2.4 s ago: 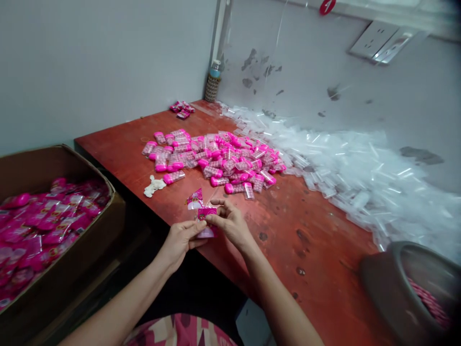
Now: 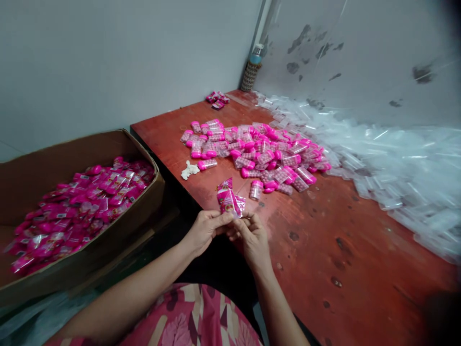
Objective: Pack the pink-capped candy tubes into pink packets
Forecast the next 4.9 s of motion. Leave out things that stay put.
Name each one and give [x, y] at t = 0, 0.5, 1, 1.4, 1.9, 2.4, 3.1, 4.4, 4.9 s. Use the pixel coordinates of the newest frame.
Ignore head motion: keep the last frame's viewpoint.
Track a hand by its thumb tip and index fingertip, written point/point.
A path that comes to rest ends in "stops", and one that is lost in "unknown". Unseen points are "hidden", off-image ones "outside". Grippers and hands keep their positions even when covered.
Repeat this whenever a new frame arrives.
pink packet: [240, 204] [240, 204] [240, 206] [244, 207] [234, 206] [223, 197] [235, 200] [230, 204] hidden
pink-capped candy tube: [256, 190] [256, 190] [256, 190] [256, 190] [257, 188] [243, 215] [241, 220] [233, 215] hidden
left hand: [231, 215]/[232, 222] [240, 214]/[243, 201] [241, 213]/[243, 204] [240, 215]/[245, 205] [236, 205]/[235, 210] [222, 193]/[222, 196] [240, 203]/[237, 211] [237, 215]/[237, 223] [209, 190]/[207, 179]
right hand: [237, 219]/[240, 216] [253, 216]/[251, 219] [251, 209]/[250, 205] [248, 204]/[249, 201] [252, 188]/[260, 191] [245, 219]/[243, 218] [239, 224]/[241, 223] [237, 223]/[239, 219] [239, 215]/[238, 218]

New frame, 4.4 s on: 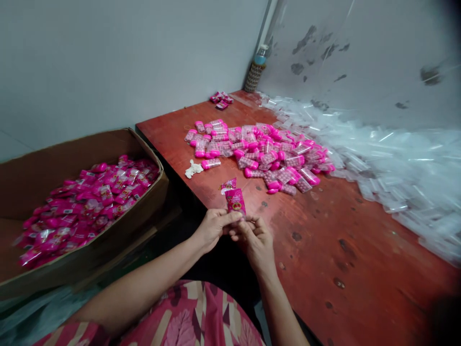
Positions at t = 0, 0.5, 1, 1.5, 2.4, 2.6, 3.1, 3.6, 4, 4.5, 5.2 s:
pink packet: [228, 185] [228, 185] [234, 193] [239, 195] [228, 203] [230, 197] [221, 200] [228, 198] [234, 196] [236, 197] [230, 196]
pink-capped candy tube: hidden hidden hidden hidden [271, 186] [263, 189] [265, 177] [236, 217] [239, 218] [236, 216] [233, 214]
left hand: [241, 213]/[241, 221] [213, 188]/[211, 178] [231, 199]/[236, 195] [238, 198]/[241, 202] [228, 196]/[228, 202] [228, 198]/[229, 199] [219, 192]/[219, 196] [229, 195]/[228, 201] [240, 202]/[240, 211] [242, 206]/[241, 215] [235, 206]/[237, 212]
right hand: [241, 222]/[243, 218] [243, 213]/[242, 217] [241, 188]/[244, 188] [245, 189]/[250, 184] [275, 182]/[266, 176] [265, 189]/[263, 180] [264, 182]/[264, 183] [236, 216]/[232, 221] [240, 220]/[235, 222] [239, 220]/[235, 223] [241, 224]/[239, 214]

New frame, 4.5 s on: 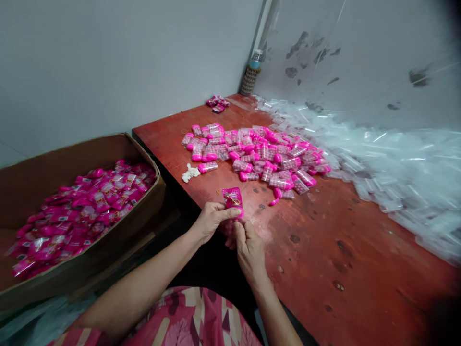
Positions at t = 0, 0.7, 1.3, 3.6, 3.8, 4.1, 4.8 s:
bunch of pink packets: hidden hidden hidden [231, 105] [250, 122] [266, 164] [260, 184]
left hand: [239, 210]/[238, 219] [232, 210]/[234, 216] [173, 177]/[173, 166] [230, 108]/[226, 104] [246, 127]/[244, 121] [268, 171]/[262, 164] [258, 193]/[253, 184]
right hand: [236, 224]/[232, 227] [238, 229]/[236, 218] [239, 217]/[238, 220] unknown

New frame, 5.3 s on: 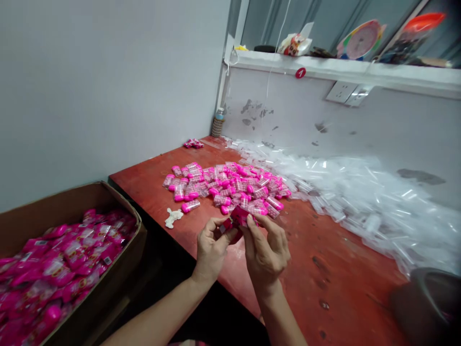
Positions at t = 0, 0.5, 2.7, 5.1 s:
bunch of pink packets: [235, 220] [230, 216] hidden [214, 243]
left hand: [237, 229]/[232, 222] [232, 226]/[228, 221] [156, 159]/[157, 161] unknown

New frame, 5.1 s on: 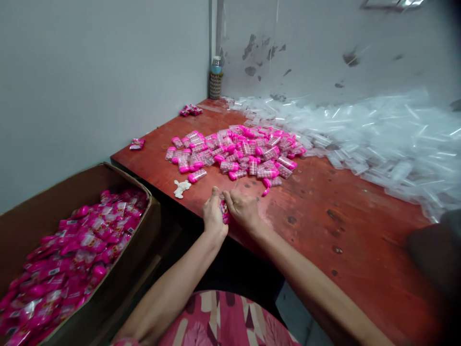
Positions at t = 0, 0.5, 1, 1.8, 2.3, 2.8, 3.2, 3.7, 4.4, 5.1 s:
bunch of pink packets: [224, 209] [232, 214] [227, 210] [227, 204] [232, 200] [223, 201] stops
pink packet: hidden hidden hidden hidden hidden [233, 208] [228, 207] [225, 209] [223, 210] [214, 212]
pink-capped candy tube: hidden hidden hidden hidden hidden hidden hidden [268, 182] [256, 181] [256, 181]
right hand: [221, 198]/[225, 205] [221, 196]/[230, 199] [214, 197]/[222, 197] [241, 198]/[239, 195] [235, 196]/[237, 192] [234, 199]/[238, 194] [271, 185]/[265, 183] [262, 189]/[262, 180] [262, 190]/[261, 186] [272, 197]/[272, 190]

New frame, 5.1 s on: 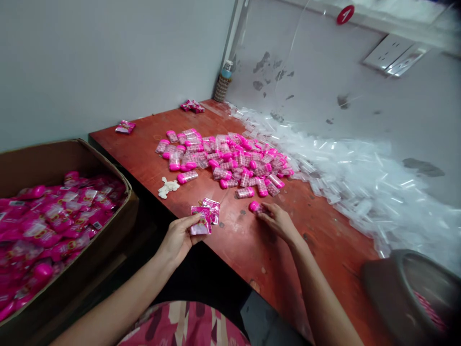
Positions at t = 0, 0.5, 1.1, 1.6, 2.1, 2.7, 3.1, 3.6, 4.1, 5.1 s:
pink packet: [200, 221] [220, 223] [231, 233] [226, 222] [229, 223] [227, 224] [224, 223] [224, 225] [217, 230] [217, 231]
pink-capped candy tube: [259, 210] [257, 219] [251, 221] [237, 247] [232, 245] [229, 240] [226, 238] [225, 240] [219, 244] [218, 254]
left hand: [201, 215]/[204, 217] [222, 216]/[223, 218] [234, 228]/[232, 234] [225, 220]/[224, 220] [235, 230]/[233, 231] [234, 232]/[233, 239] [231, 233]/[231, 238] [230, 237]/[229, 242] [223, 235]/[222, 242] [218, 242]/[218, 253]
right hand: [259, 213]/[260, 206] [253, 223]/[249, 223] [243, 224]/[244, 222] [233, 251]/[230, 257] [229, 248]/[223, 255] [226, 246]/[224, 255] [223, 247]/[223, 254] [222, 247]/[220, 255] [217, 251]/[216, 259] [218, 249]/[211, 260]

